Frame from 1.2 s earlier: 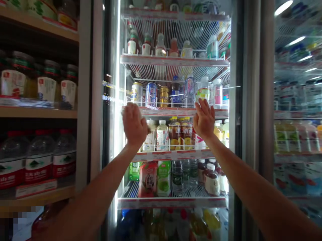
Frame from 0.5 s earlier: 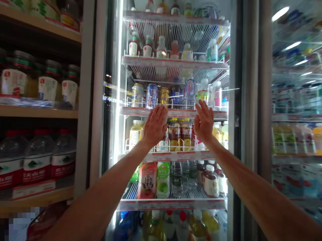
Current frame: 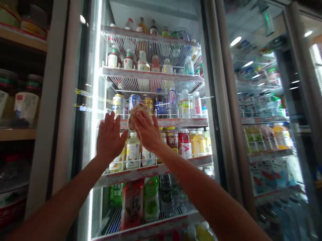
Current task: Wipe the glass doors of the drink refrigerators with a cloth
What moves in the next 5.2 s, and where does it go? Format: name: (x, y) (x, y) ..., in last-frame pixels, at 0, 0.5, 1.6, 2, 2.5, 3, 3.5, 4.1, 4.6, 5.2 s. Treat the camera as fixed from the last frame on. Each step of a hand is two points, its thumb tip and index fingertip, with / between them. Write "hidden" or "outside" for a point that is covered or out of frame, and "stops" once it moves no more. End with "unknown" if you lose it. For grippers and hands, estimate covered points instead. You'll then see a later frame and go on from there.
beige cleaning cloth: (138, 114) (165, 109) (207, 119) (182, 126) (208, 128) (210, 132) (210, 135) (178, 156) (200, 159) (220, 163)
left hand: (126, 131)/(118, 115) (129, 131)/(121, 115) (149, 147)/(143, 132) (149, 148)/(143, 132) (149, 148)/(143, 132) (155, 162)/(150, 146) (156, 163)/(151, 147) (154, 164)/(151, 149) (155, 170)/(151, 155) (154, 180)/(152, 165)
right hand: (142, 128)/(138, 116) (172, 118)/(167, 111) (199, 131)/(197, 118) (182, 140)/(177, 128) (200, 139)/(199, 127) (198, 144)/(198, 130) (203, 148)/(202, 136) (185, 167)/(178, 156) (200, 175)/(196, 162) (211, 176)/(214, 162)

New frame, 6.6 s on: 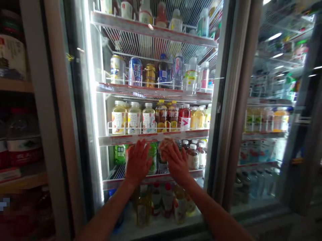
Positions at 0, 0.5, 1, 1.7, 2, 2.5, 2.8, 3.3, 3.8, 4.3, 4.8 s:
beige cleaning cloth: (167, 149) (183, 136) (210, 127) (187, 124) (180, 120) (189, 120) (176, 116) (166, 120) (215, 112) (213, 105) (181, 106)
left hand: (152, 156)/(150, 142) (153, 156)/(150, 143) (152, 156)/(150, 143) (151, 156)/(151, 144) (151, 140)/(146, 126) stops
right hand: (177, 156)/(172, 145) (184, 148)/(180, 138) (197, 139)/(198, 127) (191, 135)/(187, 123) (188, 131)/(184, 119) (190, 131)/(188, 119) (184, 127)/(179, 115) (175, 131)/(168, 121) (205, 124)/(205, 112) (201, 116)/(201, 103) (181, 121)/(177, 112)

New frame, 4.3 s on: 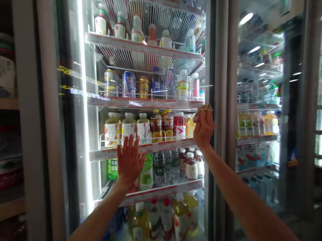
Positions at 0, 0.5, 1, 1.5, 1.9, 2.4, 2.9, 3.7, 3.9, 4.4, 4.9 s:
beige cleaning cloth: (204, 113) (173, 116) (172, 138) (207, 136) (205, 151) (182, 161) (170, 160) (186, 162) (179, 165) (153, 156) (146, 156)
left hand: (144, 152)/(137, 139) (144, 153)/(138, 139) (145, 154)/(138, 139) (145, 175)/(142, 160) (148, 182)/(145, 169) (150, 182)/(145, 170) (149, 184)/(145, 171) (150, 183)/(146, 171) (171, 184)/(174, 170) (162, 168)/(161, 156) (157, 170)/(158, 159)
right hand: (193, 124)/(192, 112) (174, 131)/(169, 121) (180, 144)/(175, 135) (196, 152)/(194, 141) (197, 165)/(197, 153) (189, 172)/(184, 162) (174, 174)/(168, 164) (185, 177)/(187, 163) (185, 182)/(186, 164) (193, 171)/(197, 158) (191, 170)/(197, 159)

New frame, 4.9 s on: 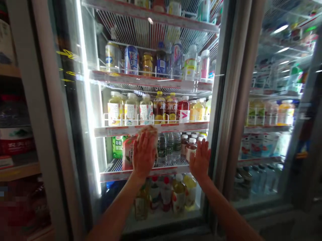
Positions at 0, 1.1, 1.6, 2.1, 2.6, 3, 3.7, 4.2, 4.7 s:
beige cleaning cloth: (148, 135) (165, 143) (146, 124) (145, 134) (145, 140) (142, 146) (127, 146) (131, 137) (167, 118)
left hand: (159, 149)/(160, 137) (157, 152)/(167, 144) (152, 145)/(155, 132) (144, 146)/(146, 134) (141, 150)/(143, 138) (136, 157)/(140, 147) (122, 161)/(121, 150) (133, 151)/(134, 140) (167, 140)/(173, 128)
right hand: (192, 153)/(200, 142) (180, 153)/(184, 142) (177, 152)/(179, 139) (171, 147)/(173, 135) (171, 147)/(173, 135) (170, 147)/(173, 135) (170, 148)/(174, 136) (172, 149)/(175, 136) (199, 155)/(203, 142)

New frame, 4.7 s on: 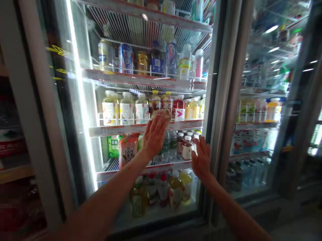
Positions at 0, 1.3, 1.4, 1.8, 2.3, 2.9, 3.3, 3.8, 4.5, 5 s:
beige cleaning cloth: (162, 118) (187, 168) (180, 153) (160, 148) (150, 154) (127, 146) (108, 135) (130, 157) (158, 150) (175, 118)
left hand: (162, 139)/(168, 127) (179, 170)/(189, 164) (172, 167)/(182, 161) (151, 167)/(163, 160) (140, 168)/(150, 160) (124, 165)/(132, 155) (116, 158)/(120, 145) (119, 166)/(127, 157) (144, 155)/(155, 148) (168, 138)/(179, 130)
right hand: (193, 152)/(196, 140) (200, 165)/(202, 151) (196, 165)/(198, 152) (180, 164)/(181, 150) (167, 164)/(165, 151) (157, 164)/(153, 150) (155, 164)/(150, 152) (154, 166)/(149, 155) (174, 164)/(171, 152) (196, 158)/(196, 145)

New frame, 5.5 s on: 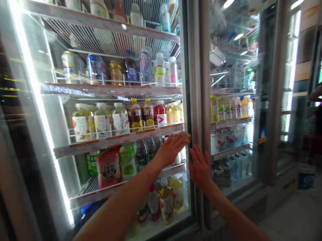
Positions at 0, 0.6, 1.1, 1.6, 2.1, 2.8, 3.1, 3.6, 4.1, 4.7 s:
beige cleaning cloth: (184, 139) (185, 148) (173, 171) (161, 149) (155, 178) (138, 177) (140, 159) (142, 143) (131, 138) (172, 154)
left hand: (177, 150)/(186, 141) (179, 167)/(188, 160) (164, 175)/(174, 167) (152, 170)/(162, 162) (143, 181)/(154, 174) (128, 183)/(139, 175) (128, 170)/(139, 160) (142, 159)/(144, 145) (125, 165)/(123, 147) (131, 167)/(123, 152)
right hand: (191, 160)/(191, 148) (195, 162)/(195, 149) (185, 166)/(185, 153) (179, 168)/(176, 155) (172, 171)/(169, 158) (160, 172)/(155, 159) (158, 170)/(154, 157) (151, 174)/(146, 159) (134, 152)/(131, 142) (171, 167)/(170, 156)

